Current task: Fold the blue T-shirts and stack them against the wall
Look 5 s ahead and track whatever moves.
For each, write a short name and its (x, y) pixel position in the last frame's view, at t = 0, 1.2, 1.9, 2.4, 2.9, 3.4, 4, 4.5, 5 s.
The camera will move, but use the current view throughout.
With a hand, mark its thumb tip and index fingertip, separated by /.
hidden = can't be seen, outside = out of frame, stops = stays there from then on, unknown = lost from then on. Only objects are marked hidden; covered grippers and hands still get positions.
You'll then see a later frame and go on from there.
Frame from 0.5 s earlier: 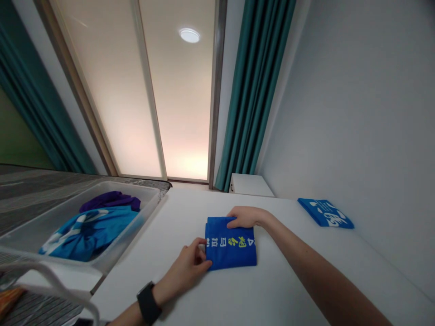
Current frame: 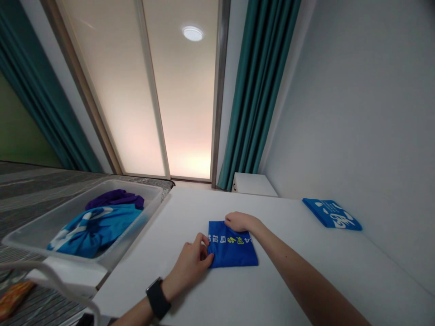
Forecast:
left hand: (211, 254)/(210, 248) (212, 218)/(211, 224) (214, 217)/(212, 224) (212, 219)/(210, 225) (212, 219)/(210, 225) (208, 219)/(207, 224) (209, 229)/(206, 235) (210, 260)/(210, 256) (211, 256)/(212, 259)
right hand: (225, 223)/(227, 225) (239, 215)/(239, 221) (240, 217)/(241, 225) (239, 218)/(240, 222) (233, 223)/(232, 220) (216, 242)/(217, 225) (239, 237)/(234, 225) (246, 240)/(240, 237) (257, 267)/(251, 263)

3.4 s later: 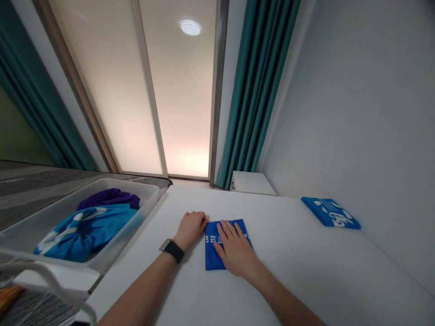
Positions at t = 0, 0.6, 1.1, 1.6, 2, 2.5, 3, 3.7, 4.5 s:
left hand: (207, 218)/(205, 224) (207, 229)/(204, 235) (209, 262)/(208, 258) (209, 258)/(211, 261) (219, 237)/(226, 225) (241, 251)/(239, 228) (248, 248)/(245, 225) (246, 240)/(245, 222) (230, 250)/(227, 223)
right hand: (215, 243)/(216, 225) (238, 237)/(233, 225) (246, 240)/(239, 237) (256, 268)/(250, 264) (255, 239)/(249, 231) (246, 228)/(245, 219) (257, 216)/(246, 209) (255, 217)/(245, 209) (229, 239)/(232, 222)

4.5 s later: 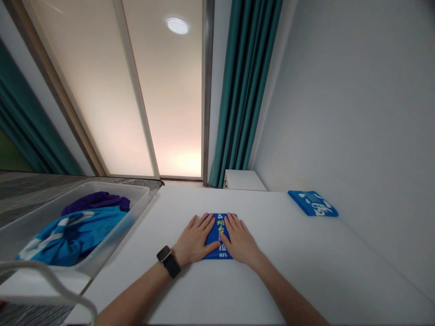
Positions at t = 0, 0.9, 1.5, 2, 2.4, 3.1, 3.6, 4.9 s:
left hand: (221, 244)/(218, 219) (201, 222)/(202, 208) (243, 250)/(238, 221) (243, 251)/(238, 222) (242, 248)/(237, 222) (241, 249)/(238, 222) (243, 255)/(238, 222) (219, 251)/(217, 220)
right hand: (221, 234)/(223, 218) (259, 210)/(248, 203) (248, 212)/(239, 205) (246, 213)/(237, 206) (245, 210)/(240, 202) (245, 214)/(239, 206) (247, 215)/(239, 206) (220, 234)/(221, 218)

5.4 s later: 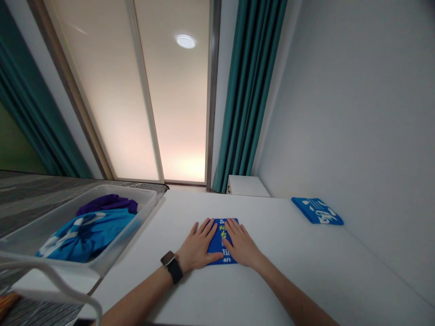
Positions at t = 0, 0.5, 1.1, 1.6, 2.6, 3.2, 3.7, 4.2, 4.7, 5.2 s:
royal blue T-shirt with yellow and white lettering: (224, 241) (224, 241) (225, 241) (225, 241) (225, 239) (245, 235) (280, 239) (299, 238) (307, 221) (314, 206)
left hand: (223, 256)/(219, 225) (210, 238)/(212, 221) (211, 241)/(213, 223) (213, 245)/(212, 242) (227, 210)/(221, 221) (240, 208)/(233, 220) (276, 213)/(266, 222) (296, 214)/(289, 222) (298, 200)/(291, 208) (303, 189)/(299, 197)
right hand: (223, 239)/(225, 223) (228, 233)/(228, 220) (241, 227)/(237, 217) (232, 216)/(232, 220) (229, 211)/(229, 215) (248, 208)/(247, 211) (282, 213)/(282, 218) (304, 221)/(299, 220) (319, 220)/(314, 221) (333, 207)/(335, 208)

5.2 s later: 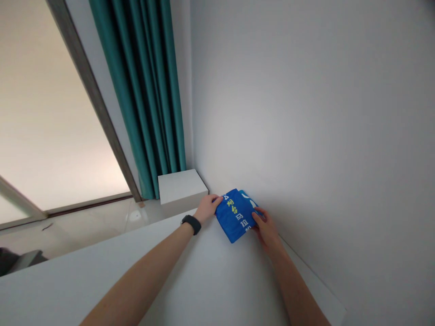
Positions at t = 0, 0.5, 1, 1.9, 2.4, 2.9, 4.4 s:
royal blue T-shirt with yellow and white lettering: (237, 215) (241, 208) stops
left hand: (224, 197)/(222, 206) (231, 190)/(230, 196) (228, 191)/(230, 192) (247, 224)/(254, 215) (221, 200)/(220, 190) (224, 212)/(227, 199) (226, 222)/(234, 207)
right hand: (252, 212)/(254, 208) (261, 214)/(259, 209) (262, 213)/(258, 209) (262, 215)/(260, 210) (265, 219)/(263, 212) (246, 224)/(243, 212) (251, 225)/(242, 216)

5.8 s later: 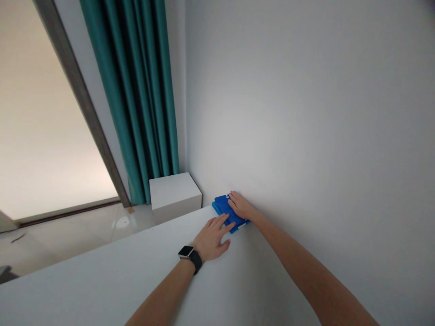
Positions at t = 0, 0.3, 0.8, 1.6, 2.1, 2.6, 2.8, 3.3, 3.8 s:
left hand: (227, 243)/(236, 224) (227, 242)/(235, 224) (227, 241)/(235, 224) (227, 245)/(237, 227) (223, 237)/(229, 228) (215, 234)/(217, 233) (207, 236)/(210, 234) (164, 262)/(169, 257) (125, 301)/(129, 294)
right hand: (228, 202)/(227, 195) (225, 203)/(222, 195) (233, 205)/(230, 196) (253, 227)/(252, 212) (248, 225)/(246, 211) (235, 229)/(230, 217) (226, 228)/(220, 217) (195, 252)/(186, 243) (156, 279)/(142, 274)

